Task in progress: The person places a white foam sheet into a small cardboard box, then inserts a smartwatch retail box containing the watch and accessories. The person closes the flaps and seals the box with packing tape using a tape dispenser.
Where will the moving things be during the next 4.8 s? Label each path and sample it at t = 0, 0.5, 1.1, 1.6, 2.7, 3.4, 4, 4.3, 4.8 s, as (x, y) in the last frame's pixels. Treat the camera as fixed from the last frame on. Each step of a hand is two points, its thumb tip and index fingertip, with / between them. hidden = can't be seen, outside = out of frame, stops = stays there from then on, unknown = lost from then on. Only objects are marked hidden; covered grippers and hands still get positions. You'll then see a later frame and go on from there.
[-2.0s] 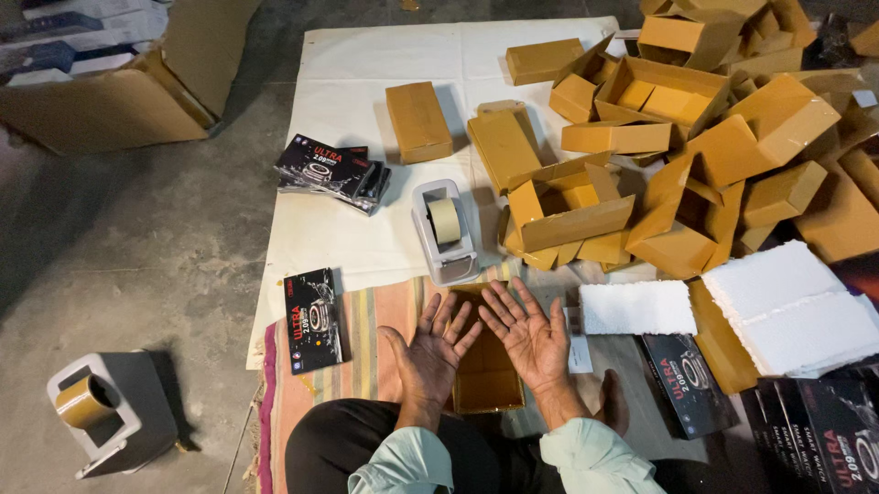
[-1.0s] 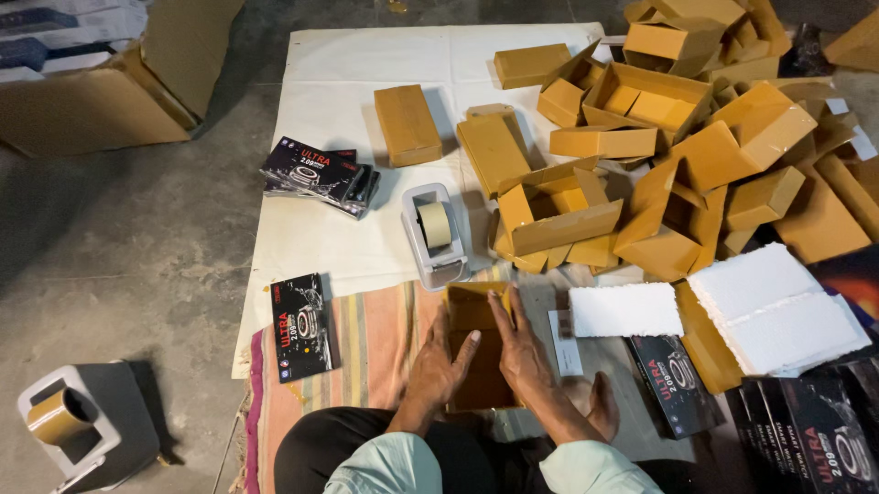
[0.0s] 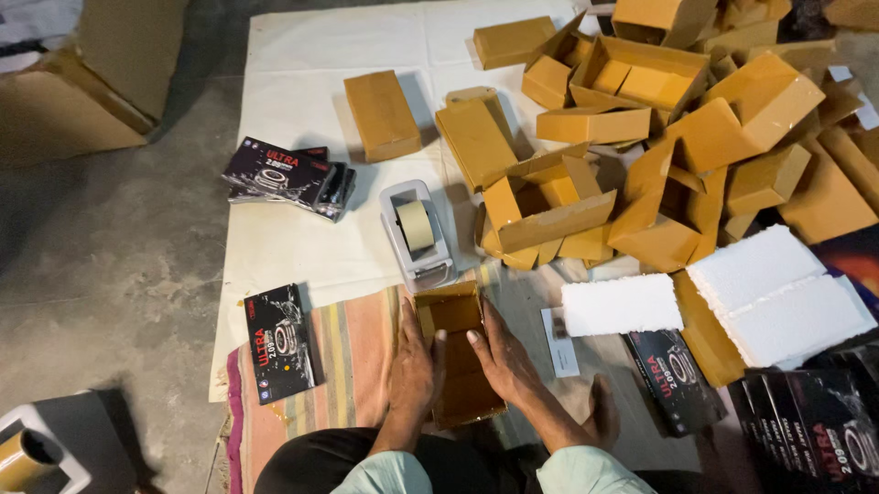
small open cardboard box: (459, 355) (462, 358) (469, 363) (452, 361) (450, 357) (463, 364) (468, 353) (476, 371) (463, 359)
white foam sheet: (621, 305) (621, 305) (627, 312) (529, 347) (491, 407) (473, 358) (467, 349) (482, 367) (468, 354)
left hand: (442, 331)/(401, 302) (435, 349)/(399, 308) (444, 353)/(407, 313) (422, 323)/(410, 306) (417, 327)/(407, 301) (424, 337)/(414, 303) (452, 368)/(445, 360) (458, 384)/(446, 351) (483, 389)/(457, 324)
right hand: (472, 333)/(485, 297) (516, 340)/(504, 324) (630, 340)/(614, 276) (517, 374)/(536, 302) (530, 442)/(537, 432) (493, 385)/(493, 389) (491, 393)/(507, 391) (511, 398)/(512, 408) (509, 374)/(513, 368)

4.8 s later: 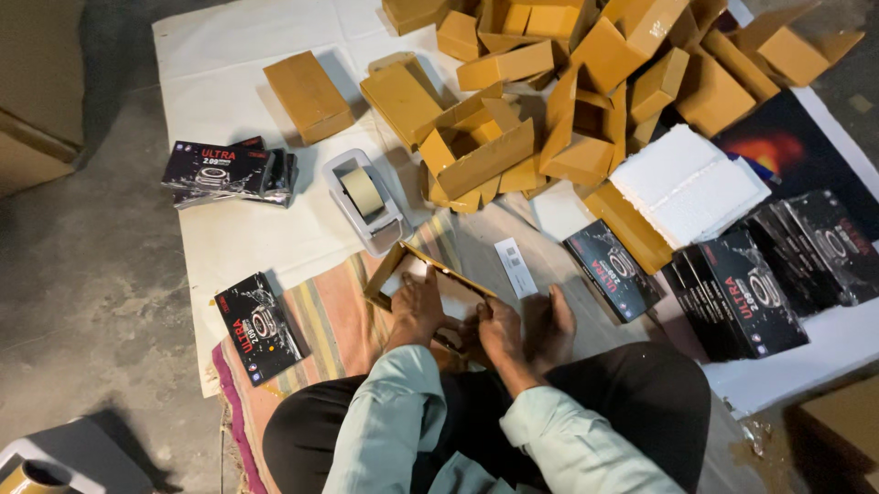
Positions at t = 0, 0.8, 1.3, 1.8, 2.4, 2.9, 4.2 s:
small open cardboard box: (434, 302) (422, 300) (417, 297) (434, 298) (441, 289) (436, 289) (429, 292)
white foam sheet: (437, 295) (420, 289) (410, 285) (433, 287) (450, 286) (436, 291) (418, 287)
black ULTRA watch box lid: (613, 272) (613, 272) (613, 272) (613, 272) (613, 272) (607, 271) (449, 328)
left hand: (456, 323)/(422, 272) (465, 315)/(408, 263) (468, 308)/(407, 275) (476, 311)/(421, 297) (437, 321)/(452, 267) (440, 301)/(439, 275) (442, 329)/(436, 302)
right hand: (478, 306)/(481, 301) (481, 326)/(487, 334) (476, 325)/(475, 338) (495, 287)/(501, 280) (488, 260)/(500, 254) (604, 301)/(630, 286) (504, 344)/(465, 343)

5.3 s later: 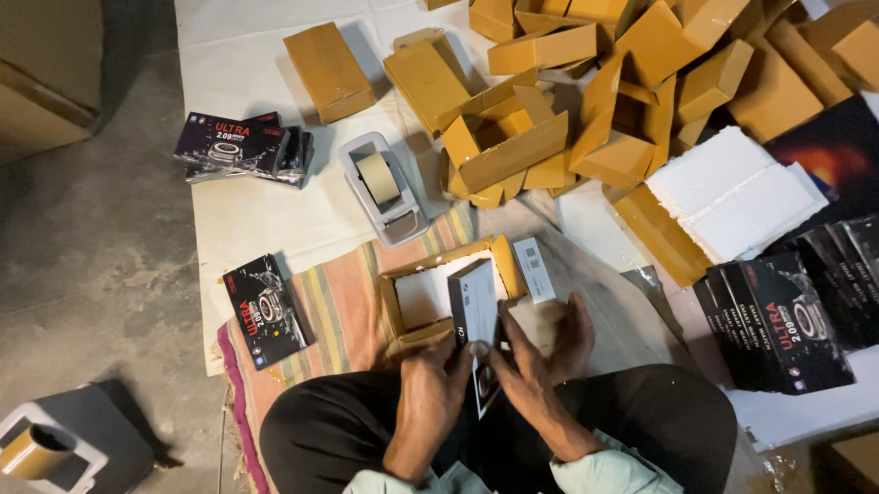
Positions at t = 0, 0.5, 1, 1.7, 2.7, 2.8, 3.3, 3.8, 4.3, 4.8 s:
small open cardboard box: (448, 291) (448, 291) (448, 291) (449, 261) stops
black ULTRA watch box lid: (464, 329) (452, 357) (432, 393) (436, 386) (466, 357) (465, 358) (465, 352) (455, 359) (431, 383) (417, 370)
white watch box tray: (479, 329) (461, 356) (440, 389) (445, 381) (478, 355) (477, 354) (479, 345) (474, 366) (461, 378) (470, 367)
left hand: (472, 347)/(459, 329) (467, 369)/(453, 361) (433, 375)/(436, 353) (401, 344)/(453, 334) (452, 361)/(453, 359) (452, 361)/(452, 364) (479, 377)/(462, 366) (486, 379)/(446, 324) (443, 385)/(411, 342) (408, 366)/(424, 349)
right hand: (482, 347)/(488, 309) (470, 384)/(456, 339) (467, 373)/(468, 342) (489, 283)/(478, 281) (500, 338)/(492, 321) (496, 335)/(487, 320) (477, 363)/(491, 315) (482, 364)/(463, 333) (483, 363)/(464, 338) (497, 344)/(491, 335)

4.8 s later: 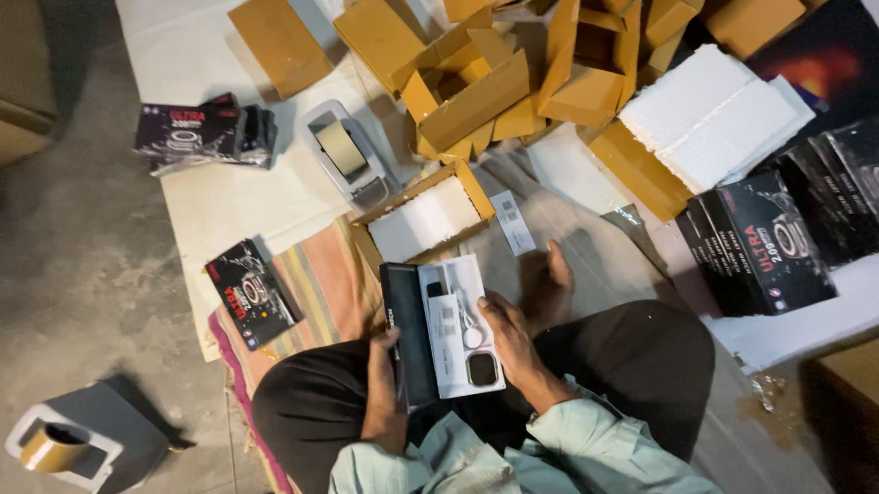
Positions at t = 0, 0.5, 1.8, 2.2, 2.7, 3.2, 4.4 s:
black ULTRA watch box lid: (408, 333) (424, 322) (343, 281) stops
white watch box tray: (461, 327) (494, 321) (487, 307) (457, 296) (463, 295) stops
white paper leaflet with QR codes: (446, 333) (446, 333) (446, 333) (446, 333) (435, 307) (483, 252) (416, 292)
left hand: (395, 330)/(412, 313) (451, 324)/(390, 285) (394, 293)/(400, 290) (425, 299)/(446, 292) (439, 298)/(458, 293) (437, 296)/(460, 290) (452, 301)/(464, 290)
right hand: (486, 302)/(482, 293) (515, 302)/(514, 295) (508, 285)/(509, 276) (497, 300)/(501, 274) (482, 312)/(491, 309) (532, 257)/(532, 251) (464, 298)/(472, 292)

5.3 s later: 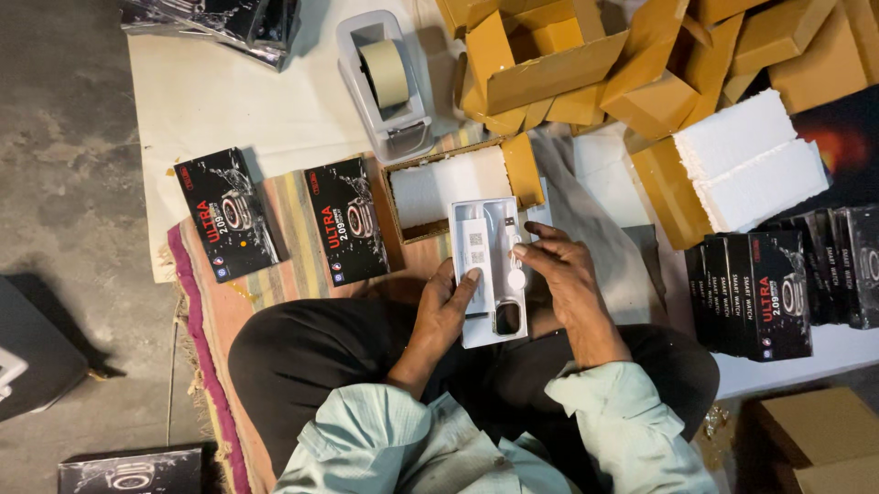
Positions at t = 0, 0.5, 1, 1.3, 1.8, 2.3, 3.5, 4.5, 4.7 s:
white watch box tray: (489, 272) (485, 271) (475, 261) (470, 259) (482, 264) (483, 267) (484, 269) stops
white paper leaflet with QR codes: (475, 263) (473, 262) (460, 252) (454, 251) (466, 256) stops
smartwatch body: (507, 317) (507, 317) (508, 303) (506, 300) (507, 309) (508, 311) (533, 297) (540, 320) (533, 327)
left hand: (475, 274)/(480, 261) (473, 271)/(477, 260) (471, 272)/(466, 252) (463, 270)/(461, 251) (471, 273)/(471, 256) stops
right hand: (517, 250)/(516, 248) (499, 251)/(511, 246) (494, 319)/(520, 290) (497, 309)/(520, 276) (496, 336)/(509, 294) (509, 338)/(524, 328) (572, 295)/(545, 283) (555, 315)/(546, 297) (547, 316)/(536, 300)

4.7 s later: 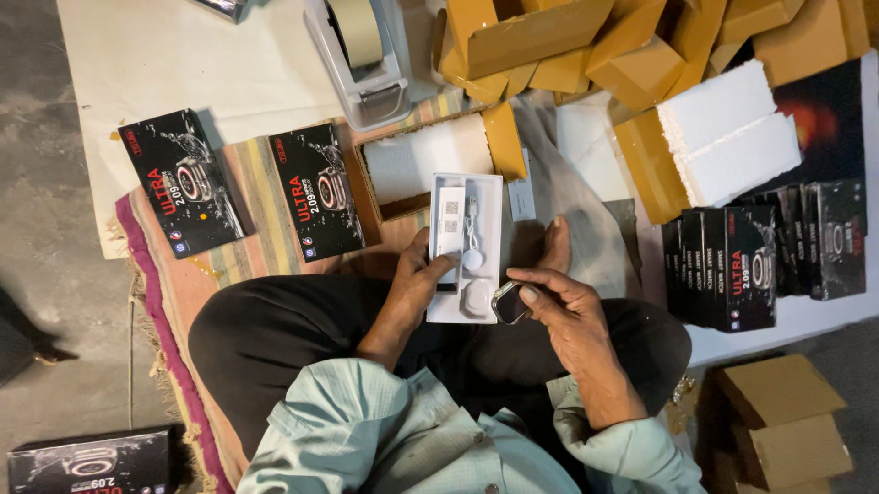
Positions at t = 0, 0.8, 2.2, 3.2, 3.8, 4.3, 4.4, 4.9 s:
black ULTRA watch box lid: (317, 192) (317, 192) (317, 192) (317, 192) (304, 179) (268, 158) (333, 178) (458, 228)
white watch box tray: (464, 248) (467, 248) (460, 250) (456, 237) (479, 218) (481, 216) (476, 216) (474, 230)
white paper leaflet with QR codes: (449, 233) (461, 231) (455, 230) (446, 226) (470, 210) (470, 210) (470, 210) hidden
smartwatch body: (511, 303) (475, 301) (487, 284) (487, 284) (487, 284) (487, 284) (487, 284) hidden
left hand: (457, 256)/(456, 230) (458, 257)/(455, 229) (464, 255)/(451, 231) (453, 251)/(435, 238) (338, 190)/(267, 175) (320, 172)/(206, 154) (384, 213)/(291, 159) (491, 269)/(415, 199)
right hand: (526, 293)/(515, 276) (479, 293)/(480, 281) (491, 260)/(482, 252) (485, 249)/(478, 246) (508, 236)/(507, 229) (516, 234)/(512, 223) (509, 231)/(505, 213) (478, 246)/(483, 205)

